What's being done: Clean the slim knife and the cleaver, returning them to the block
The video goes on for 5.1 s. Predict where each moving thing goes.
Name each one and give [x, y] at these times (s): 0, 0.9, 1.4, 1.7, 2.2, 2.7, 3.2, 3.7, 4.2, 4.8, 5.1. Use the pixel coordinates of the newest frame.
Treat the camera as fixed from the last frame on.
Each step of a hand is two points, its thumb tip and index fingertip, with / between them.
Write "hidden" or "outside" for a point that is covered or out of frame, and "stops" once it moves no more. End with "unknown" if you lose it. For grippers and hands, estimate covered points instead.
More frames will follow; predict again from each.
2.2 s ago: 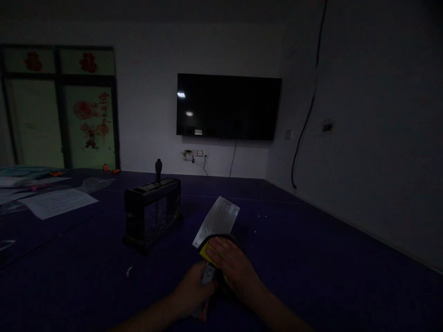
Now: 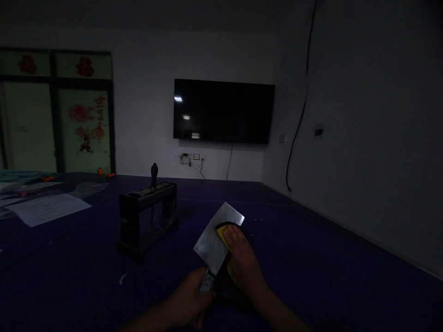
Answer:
steel cleaver: [215, 243] [217, 234] [219, 247] [220, 248] [220, 234] [218, 249] [223, 248] [206, 249] [204, 230] [210, 237] [209, 240]
yellow and gray cloth: [229, 255] [225, 255] [241, 249] [241, 250] [225, 255] [232, 246] [250, 246] [225, 245] [216, 248] [221, 255] [222, 258]
left hand: [216, 296]/[216, 286] [211, 296]/[217, 278] [213, 303]/[217, 288] [214, 304]/[218, 290] [212, 297]/[221, 284] [215, 298]/[218, 288] [219, 303]/[219, 291] [213, 292]/[211, 286] [214, 289]/[209, 279] [213, 279]/[219, 292] [210, 278]/[222, 290]
right hand: [238, 253]/[224, 234] [227, 267]/[212, 257] [248, 249]/[239, 225] [250, 248]/[240, 227] [218, 274]/[206, 263] [234, 254]/[218, 242] [258, 238]/[246, 219] [226, 253]/[211, 238] [210, 262]/[198, 251] [213, 276]/[204, 262] [223, 267]/[212, 258]

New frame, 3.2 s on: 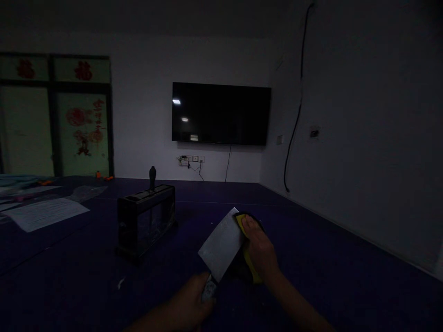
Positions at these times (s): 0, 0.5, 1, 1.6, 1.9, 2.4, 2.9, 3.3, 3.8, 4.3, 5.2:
steel cleaver: [220, 250] [204, 251] [202, 233] [208, 239] [207, 242] [204, 242] [212, 240] [213, 241] [212, 249] [214, 240] [215, 237]
yellow and gray cloth: [246, 247] [223, 247] [213, 250] [218, 257] [220, 260] [219, 260] [213, 260] [214, 260] [218, 254] stops
left hand: [217, 304]/[217, 292] [211, 294]/[209, 288] [211, 291]/[207, 281] [211, 281]/[216, 294] [207, 280]/[220, 291] [213, 292]/[210, 305] [219, 292]/[216, 286] [219, 299]/[216, 282] [218, 305]/[212, 296] [220, 306]/[213, 296] [222, 302]/[214, 291]
right hand: [254, 239]/[242, 221] [223, 255]/[208, 240] [207, 264]/[196, 253] [210, 277]/[202, 264] [220, 268]/[209, 260] [218, 274]/[206, 265] [208, 286]/[191, 271] [208, 284]/[193, 271] [215, 270]/[200, 258] [211, 276]/[195, 263] [209, 268]/[194, 255]

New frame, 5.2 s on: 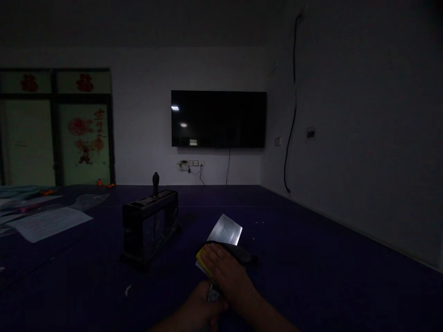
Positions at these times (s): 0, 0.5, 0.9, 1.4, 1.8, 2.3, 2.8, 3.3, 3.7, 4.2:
steel cleaver: [220, 240] [218, 241] [221, 242] [222, 241] [223, 244] [218, 265] [220, 264] [219, 262] [218, 261] [219, 265]
yellow and gray cloth: [221, 256] [222, 260] [221, 262] [221, 260] [225, 255] [231, 249] [237, 244] [236, 245] [235, 247] [234, 247]
left hand: [230, 302]/[221, 293] [231, 298]/[222, 294] [232, 302]/[226, 283] [231, 304]/[223, 291] [231, 308]/[223, 301] [231, 310]/[224, 301] [231, 314]/[222, 304] [230, 312]/[223, 304] [230, 310]/[222, 302] [231, 315]/[223, 304]
right hand: [216, 270]/[201, 257] [214, 278]/[200, 266] [211, 281]/[198, 269] [213, 276]/[199, 264] [219, 267]/[203, 254] [227, 258]/[212, 245] [238, 251]/[222, 235] [241, 253]/[225, 235] [236, 255]/[222, 238] [233, 255]/[217, 240]

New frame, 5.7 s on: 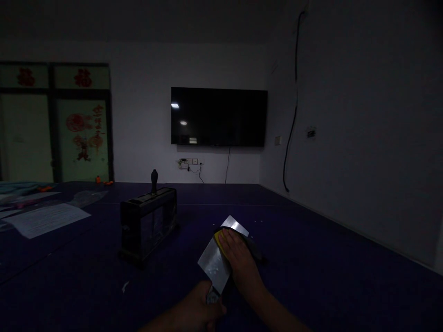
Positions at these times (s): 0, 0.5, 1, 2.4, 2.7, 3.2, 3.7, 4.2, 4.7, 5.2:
yellow and gray cloth: [233, 245] [239, 241] [242, 240] [232, 245] [241, 240] [242, 240] [234, 245] [227, 249] [234, 245] [238, 241]
left hand: [225, 312]/[220, 301] [226, 321]/[221, 312] [225, 322]/[220, 313] [227, 317]/[222, 306] [230, 325]/[221, 316] [226, 324]/[221, 313] [226, 310]/[218, 300] [227, 302]/[218, 296] [228, 308]/[220, 299] [227, 307]/[218, 300]
right hand: [234, 254]/[219, 237] [242, 247]/[229, 229] [246, 247]/[234, 228] [231, 255]/[219, 238] [245, 248]/[232, 229] [245, 248]/[233, 229] [236, 254]/[222, 236] [227, 260]/[213, 245] [237, 254]/[222, 236] [248, 254]/[232, 230]

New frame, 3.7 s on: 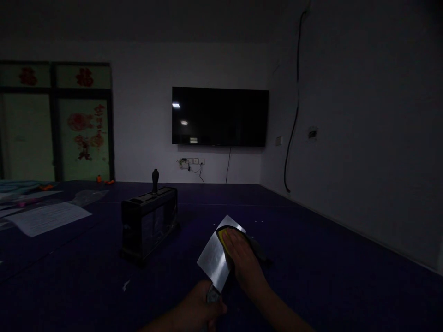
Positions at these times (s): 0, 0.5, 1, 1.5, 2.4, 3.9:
steel cleaver: [217, 258] [213, 256] [217, 257] [217, 254] [210, 249] [212, 247]
yellow and gray cloth: [235, 245] [228, 249] [235, 244] [239, 241] [230, 260] [228, 270]
left hand: [227, 310]/[219, 300] [227, 301]/[219, 295] [229, 308]/[220, 299] [227, 307]/[218, 299] [227, 296]/[218, 294] [228, 295]/[222, 296]
right hand: [237, 254]/[223, 236] [228, 260]/[214, 245] [238, 254]/[223, 236] [248, 254]/[233, 230] [225, 273]/[213, 262] [222, 289]/[212, 281]

